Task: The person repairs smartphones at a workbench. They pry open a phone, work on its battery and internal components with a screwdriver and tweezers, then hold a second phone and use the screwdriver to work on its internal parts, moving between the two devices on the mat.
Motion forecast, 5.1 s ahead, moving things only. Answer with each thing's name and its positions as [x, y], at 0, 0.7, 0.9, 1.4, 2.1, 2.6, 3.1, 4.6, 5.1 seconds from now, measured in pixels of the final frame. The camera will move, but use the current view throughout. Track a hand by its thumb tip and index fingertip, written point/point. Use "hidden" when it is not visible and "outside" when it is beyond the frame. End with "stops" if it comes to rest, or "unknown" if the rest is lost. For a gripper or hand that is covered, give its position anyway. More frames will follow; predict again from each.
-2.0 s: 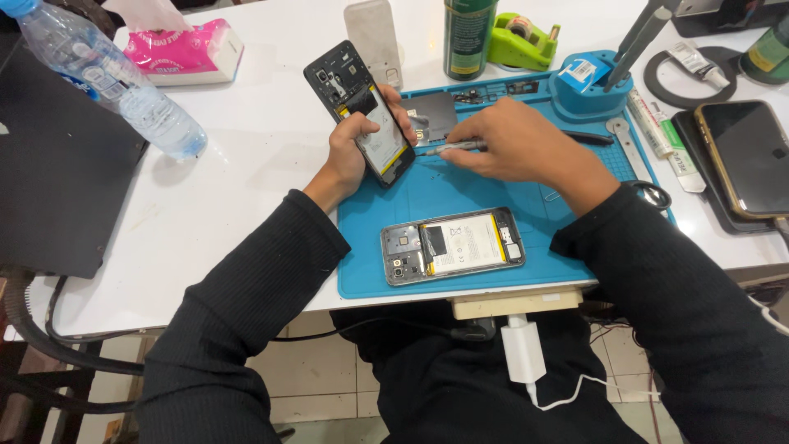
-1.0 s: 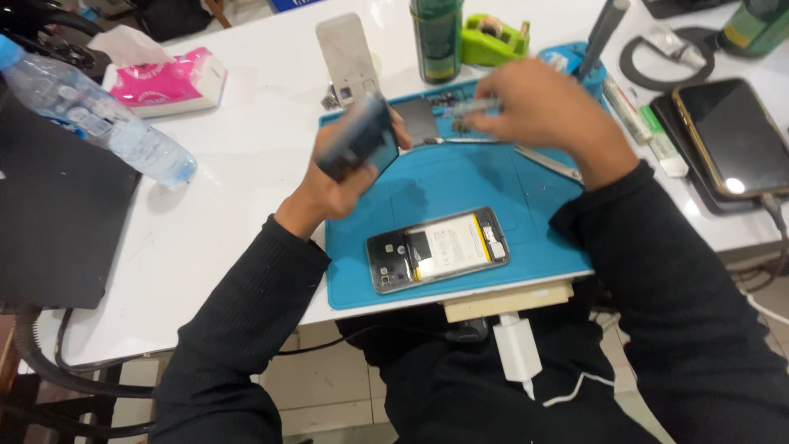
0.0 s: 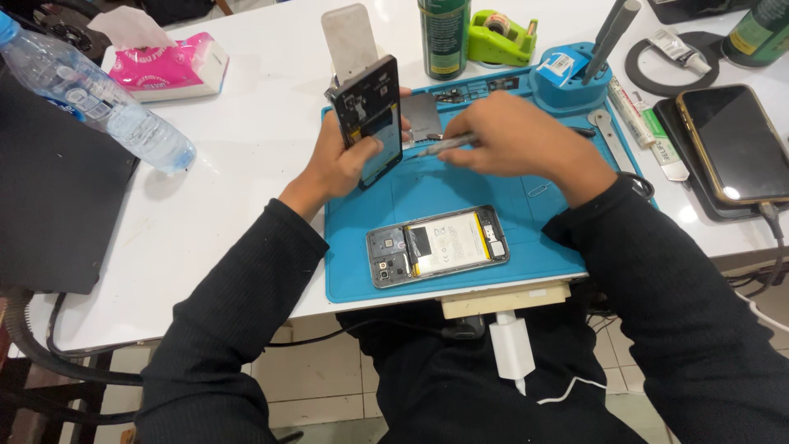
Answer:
black smartphone with exposed battery: [369, 122] [366, 122] [364, 121] [356, 115] [361, 116] [362, 120] [343, 111] [345, 142] [344, 159]
silver precision screwdriver: [454, 143] [445, 145] [447, 139] [445, 140] [429, 141] [437, 131] [434, 149] [426, 124] [423, 142]
left hand: [370, 149]/[406, 92] [372, 147]/[402, 95] [369, 148]/[402, 94] [366, 138]/[400, 76] [370, 138]/[402, 82] [372, 143]/[402, 89] [358, 118]/[385, 63] [364, 132]/[380, 121] [365, 143]/[374, 141]
right hand: [447, 157]/[452, 139] [438, 162]/[441, 143] [443, 155]/[440, 136] [439, 153]/[435, 137] [448, 137]/[431, 134] [454, 133]/[444, 118] [441, 148]/[427, 143] [414, 130]/[418, 120] [409, 160]/[415, 125]

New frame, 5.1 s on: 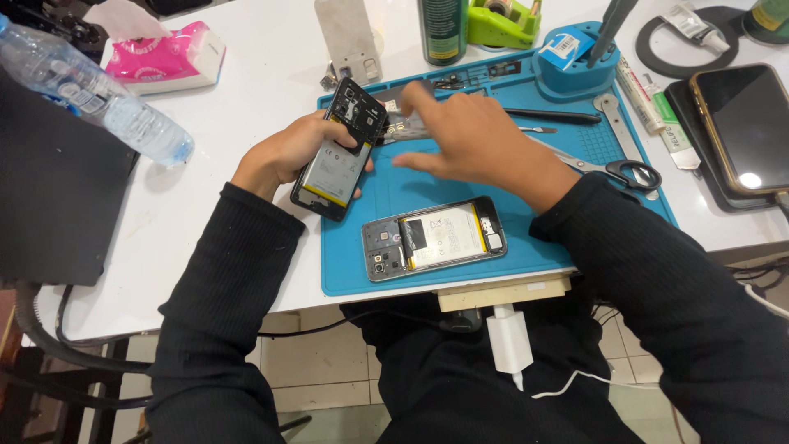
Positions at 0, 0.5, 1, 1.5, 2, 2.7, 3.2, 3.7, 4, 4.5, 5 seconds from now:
silver precision screwdriver: [419, 131] [420, 131] [410, 125] [410, 128] [411, 128] [401, 119] [398, 123] [403, 115] [396, 116] [405, 104] [412, 102]
right hand: [405, 150]/[411, 113] [412, 155]/[415, 109] [399, 134]/[406, 119] [399, 151]/[404, 102] [405, 147]/[408, 97] [390, 128]/[401, 115] [384, 143]/[386, 95] [386, 143]/[408, 55] [403, 129]/[396, 95] [395, 112]/[401, 104] [398, 103]/[410, 103]

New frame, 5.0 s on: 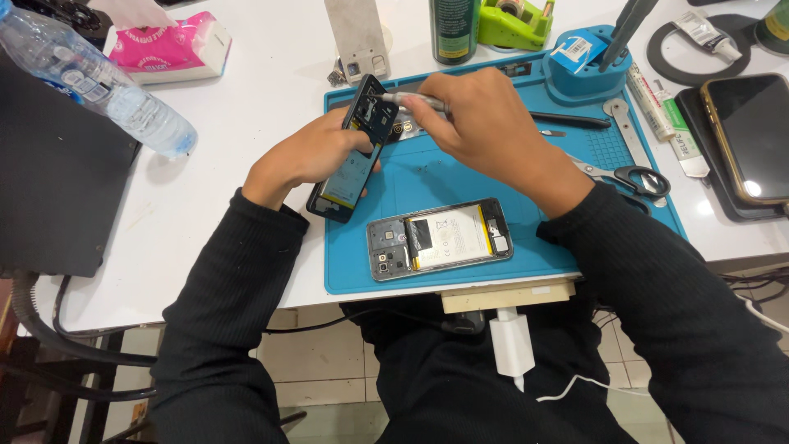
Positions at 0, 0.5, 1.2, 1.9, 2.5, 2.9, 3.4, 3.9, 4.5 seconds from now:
right hand: [408, 102]/[419, 102] [410, 121]/[419, 66] [420, 103]/[429, 88] [415, 92]/[424, 90] [407, 100]/[428, 79] [425, 111]/[429, 55] [421, 105]/[428, 92] [417, 104]/[424, 102] [424, 120]/[431, 68]

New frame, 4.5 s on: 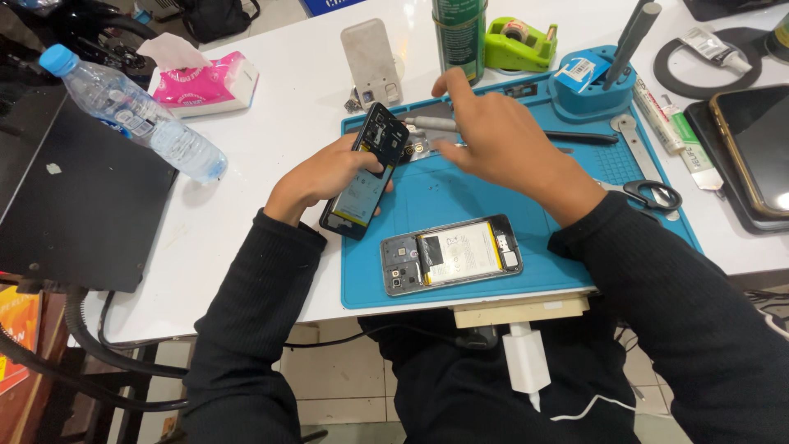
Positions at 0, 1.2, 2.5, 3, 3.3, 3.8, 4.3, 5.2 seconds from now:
silver precision screwdriver: [441, 125] [446, 129] [445, 127] [449, 132] [449, 131] [450, 132] [450, 133] [445, 143]
right hand: [434, 142]/[440, 94] [435, 133]/[446, 126] [445, 140]/[448, 117] [440, 137]/[448, 128] [438, 136]/[448, 127] [444, 141]/[453, 100] [447, 138]/[453, 97] [431, 150]/[442, 142]

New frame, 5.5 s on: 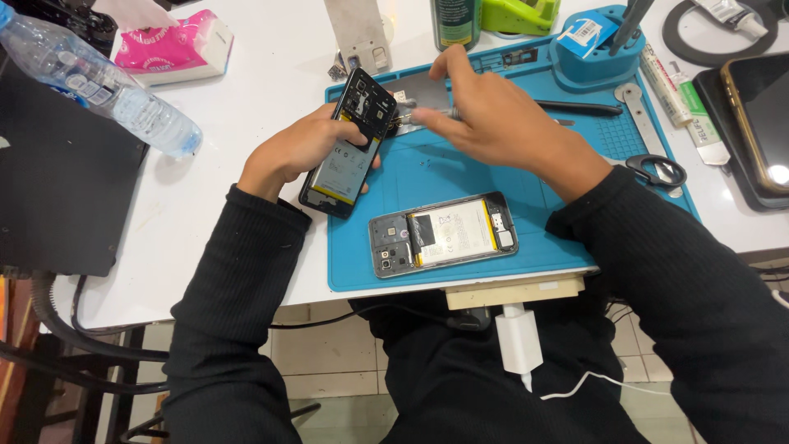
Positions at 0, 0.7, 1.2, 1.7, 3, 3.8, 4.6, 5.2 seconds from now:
black smartphone with exposed battery: [349, 143] [348, 144] [347, 144] [346, 144] [350, 146] [374, 133] [383, 138] [407, 140]
silver precision screwdriver: [441, 113] [441, 116] [437, 123] [425, 126] [461, 63] [450, 37] [447, 30] [473, 26]
left hand: [362, 135]/[368, 124] [364, 136]/[371, 121] [364, 134]/[368, 127] [359, 133]/[362, 128] [359, 148]/[363, 150] [384, 131]/[399, 118] [397, 141]/[414, 84] [429, 149]/[419, 85]
right hand: [425, 129]/[439, 75] [454, 130]/[439, 86] [421, 135]/[424, 120] [431, 142]/[419, 105] [459, 78]/[472, 73] [420, 83]/[440, 65] [413, 75]/[435, 55] [427, 67]/[450, 42]

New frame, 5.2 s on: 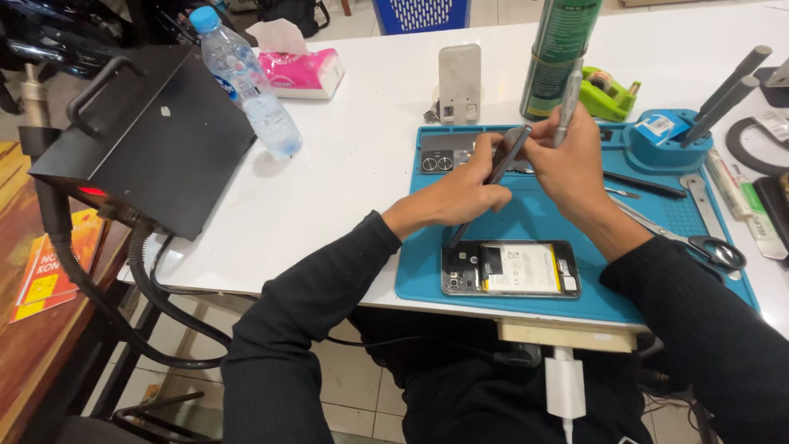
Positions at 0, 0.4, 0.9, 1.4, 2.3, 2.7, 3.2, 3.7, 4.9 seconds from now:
black smartphone with exposed battery: [489, 185] [475, 183] [440, 171] [453, 186] [447, 194] [447, 187] [451, 188] [449, 188] [452, 182]
silver precision screwdriver: [568, 105] [567, 100] [511, 152] [533, 116] [490, 144] [504, 153] [507, 148] [494, 144] [492, 131]
left hand: [510, 195]/[508, 142] [496, 189]/[499, 146] [468, 171]/[481, 171] [466, 184]/[493, 195] [455, 196]/[478, 201] [446, 189]/[477, 191] [452, 190]/[504, 180] [451, 189]/[488, 198] [458, 186]/[481, 188]
right hand: [520, 129]/[545, 113] [512, 130]/[541, 111] [506, 196]/[511, 174] [495, 151]/[515, 131] [495, 170]/[509, 155] [512, 202]/[520, 174] [509, 193]/[518, 172] [486, 178]/[503, 161] [477, 176]/[503, 157]

